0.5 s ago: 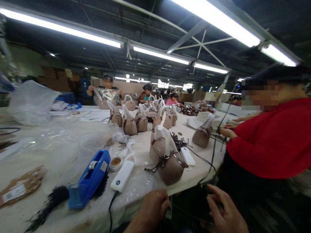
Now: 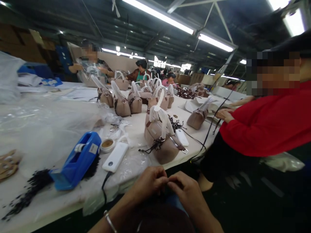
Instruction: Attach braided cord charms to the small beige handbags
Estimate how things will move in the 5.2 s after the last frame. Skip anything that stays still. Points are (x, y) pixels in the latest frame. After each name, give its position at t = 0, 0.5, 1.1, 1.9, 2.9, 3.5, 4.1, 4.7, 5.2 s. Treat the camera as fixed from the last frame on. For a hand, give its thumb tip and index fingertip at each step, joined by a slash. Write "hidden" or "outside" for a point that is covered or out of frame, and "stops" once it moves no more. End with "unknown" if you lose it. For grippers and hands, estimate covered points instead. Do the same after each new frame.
small beige handbag: (161, 140) (161, 140) (161, 140) (161, 140) (161, 140) (161, 140) (155, 126) stops
dark braided cord charm: (156, 144) (158, 143) (162, 144) (160, 147) (160, 146) (161, 148) (162, 144) (162, 144) (166, 146)
left hand: (167, 181)/(167, 184) (159, 143)/(159, 140) (162, 145)/(163, 143) (161, 146)/(159, 150) (162, 141)/(163, 143) (162, 141)/(162, 144) (158, 136)/(159, 137) (158, 139)/(162, 140) (166, 139)/(162, 136)
right hand: (169, 182)/(168, 185) (169, 149)/(167, 149) (166, 143)/(164, 143) (163, 147)/(161, 148) (166, 142)/(163, 144) (165, 143)/(162, 143) (167, 142)/(166, 139) (169, 138)/(170, 136) (169, 139)/(170, 137)

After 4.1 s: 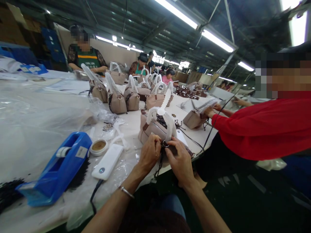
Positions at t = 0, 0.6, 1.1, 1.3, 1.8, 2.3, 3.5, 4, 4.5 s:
small beige handbag: (157, 131) (156, 131) (156, 132) (156, 132) (155, 132) (155, 134) (154, 133) (158, 139) (159, 141)
dark braided cord charm: (163, 151) (163, 151) (168, 152) (164, 154) (163, 153) (165, 154) (166, 150) (176, 151) (178, 154)
left hand: (159, 140)/(160, 141) (158, 143)/(161, 144) (166, 144)/(162, 140) (165, 142)/(158, 140) (166, 144)/(161, 142) (166, 148)/(165, 149) (165, 136)/(168, 138) (174, 151)/(178, 153) (177, 149)/(179, 154)
right hand: (168, 148)/(167, 144) (171, 144)/(172, 141) (171, 145)/(172, 142) (169, 146)/(168, 143) (166, 144)/(165, 145) (167, 146)/(166, 149) (172, 137)/(170, 140) (180, 141)/(179, 144) (194, 137)/(192, 140)

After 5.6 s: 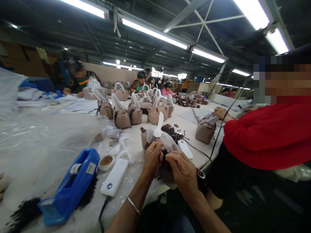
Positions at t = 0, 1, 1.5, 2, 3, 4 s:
dark braided cord charm: (164, 159) (168, 158) (168, 157) (168, 156) (171, 161) (165, 154)
left hand: (162, 143)/(161, 148) (166, 152)/(165, 152) (166, 151)/(165, 151) (166, 151)/(165, 151) (170, 153)/(172, 156) (146, 151)/(148, 152)
right hand: (169, 157)/(165, 158) (169, 154)/(171, 156) (169, 154)/(171, 156) (169, 153)/(172, 156) (171, 155)/(178, 155) (183, 172)/(181, 160)

